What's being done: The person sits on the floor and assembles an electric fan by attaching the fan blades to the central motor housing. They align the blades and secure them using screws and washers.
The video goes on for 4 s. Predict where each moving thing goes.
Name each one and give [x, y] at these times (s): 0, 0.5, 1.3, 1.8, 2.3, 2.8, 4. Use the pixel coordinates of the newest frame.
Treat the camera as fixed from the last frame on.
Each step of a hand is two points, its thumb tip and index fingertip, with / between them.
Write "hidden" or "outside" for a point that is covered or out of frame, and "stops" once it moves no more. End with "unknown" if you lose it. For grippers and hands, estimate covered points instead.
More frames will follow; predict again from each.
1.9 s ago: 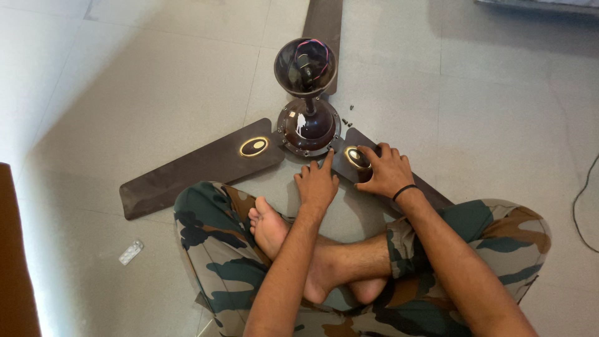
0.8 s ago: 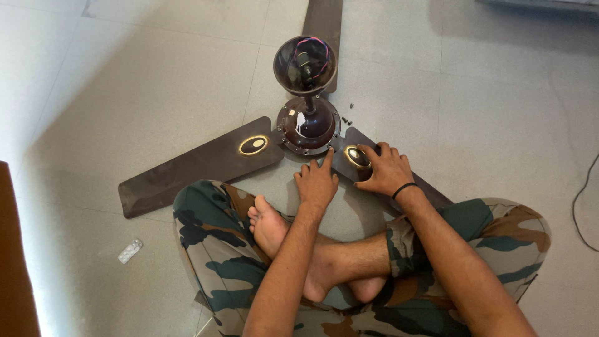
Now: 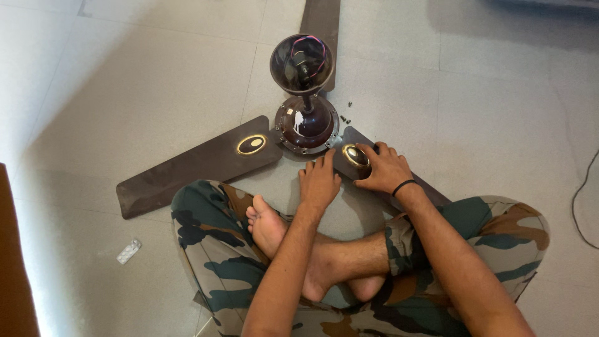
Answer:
right hand: [357, 187]/[357, 145] [357, 187]/[357, 145] [357, 187]/[357, 146] [357, 187]/[357, 145] [357, 186]/[357, 145] [357, 186]/[357, 144] [360, 110]/[350, 98]

